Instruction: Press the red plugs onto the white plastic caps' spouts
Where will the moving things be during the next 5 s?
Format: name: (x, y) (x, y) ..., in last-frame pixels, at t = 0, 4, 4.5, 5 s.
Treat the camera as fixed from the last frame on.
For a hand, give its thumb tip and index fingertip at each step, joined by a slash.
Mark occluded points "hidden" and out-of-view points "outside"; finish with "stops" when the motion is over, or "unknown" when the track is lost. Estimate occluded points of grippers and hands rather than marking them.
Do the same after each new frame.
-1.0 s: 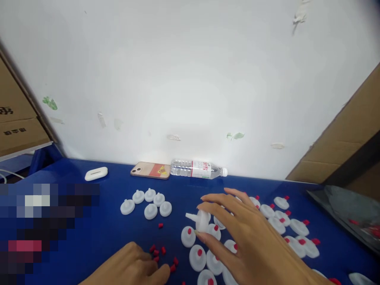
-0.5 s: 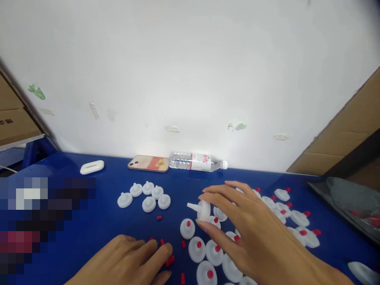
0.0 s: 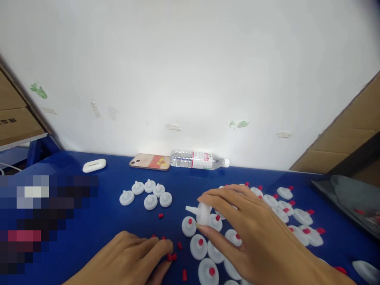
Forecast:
white spouted cap: (202, 213) (205, 224) stops
small red plug: (170, 256) (202, 221) stops
right hand: (204, 223)/(199, 205) (204, 223)/(201, 227) (186, 250)/(189, 235) (224, 196)/(215, 196)

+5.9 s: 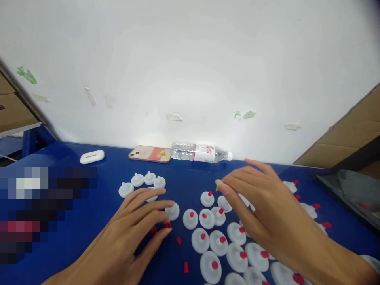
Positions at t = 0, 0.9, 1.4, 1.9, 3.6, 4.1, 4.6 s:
white spouted cap: (172, 211) (174, 231) (182, 243) (193, 237) hidden (194, 244) (230, 183)
small red plug: (167, 225) (175, 232) (175, 252) (168, 242) hidden (173, 247) (220, 183)
left hand: (165, 226)/(173, 220) (169, 226)/(176, 235) (168, 246)/(176, 261) (162, 239)/(169, 244) unknown
right hand: (224, 186)/(224, 202) (217, 197)/(217, 212) (193, 243)/(186, 214) (193, 246)/(187, 228) unknown

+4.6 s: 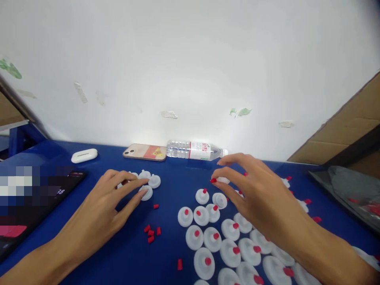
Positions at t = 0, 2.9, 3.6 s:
white spouted cap: (146, 192) (194, 232) (193, 242)
small red plug: (213, 180) hidden (224, 177)
right hand: (223, 179)/(215, 178) (193, 229)/(189, 214) (186, 242)/(185, 221)

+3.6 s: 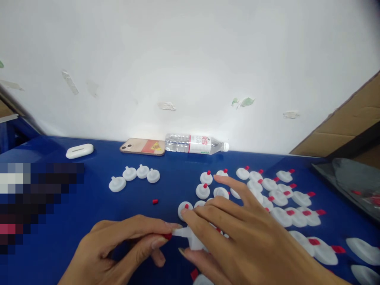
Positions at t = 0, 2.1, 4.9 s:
white spouted cap: (194, 237) (216, 188) hidden
white spouted cap: (118, 184) (118, 184) (201, 221)
small red plug: (167, 235) (204, 197) hidden
left hand: (162, 234)/(171, 227) (142, 219)/(150, 218) unknown
right hand: (186, 239)/(185, 217) (221, 194)/(204, 194) (198, 226)/(199, 215)

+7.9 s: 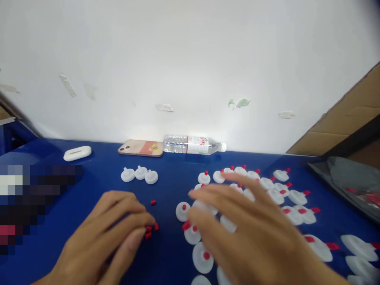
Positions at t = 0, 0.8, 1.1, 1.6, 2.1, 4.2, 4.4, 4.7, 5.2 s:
white spouted cap: (203, 211) (251, 157) (250, 167) (248, 168) (248, 168) (248, 168) (248, 168) hidden hidden
white spouted cap: (151, 177) (150, 182) (147, 188) (150, 187) (179, 245) (175, 252) (170, 213) (158, 186) (157, 194)
small red plug: (186, 226) hidden hidden hidden (252, 162) (252, 162) (252, 162) hidden hidden
small red plug: hidden hidden hidden hidden hidden hidden (149, 215) (146, 188) (156, 188)
right hand: (205, 211)/(193, 214) (257, 155)/(254, 156) (253, 161)/(248, 164) (229, 173)/(222, 161) (185, 237)/(176, 222) (183, 241)/(164, 233) (192, 230)/(180, 199) (224, 181)/(209, 174) (225, 184)/(220, 188)

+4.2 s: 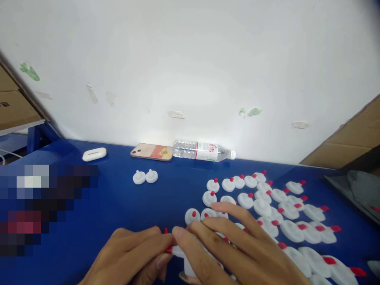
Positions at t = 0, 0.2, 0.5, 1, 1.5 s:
white spouted cap: (189, 257) (182, 218) (168, 190) (168, 198) (168, 198)
small red plug: hidden (161, 218) (158, 191) (166, 192) (166, 192)
right hand: (198, 247)/(179, 237) (208, 237)/(196, 205) (238, 190)/(223, 182) (237, 192)/(231, 196) (244, 196)/(243, 207)

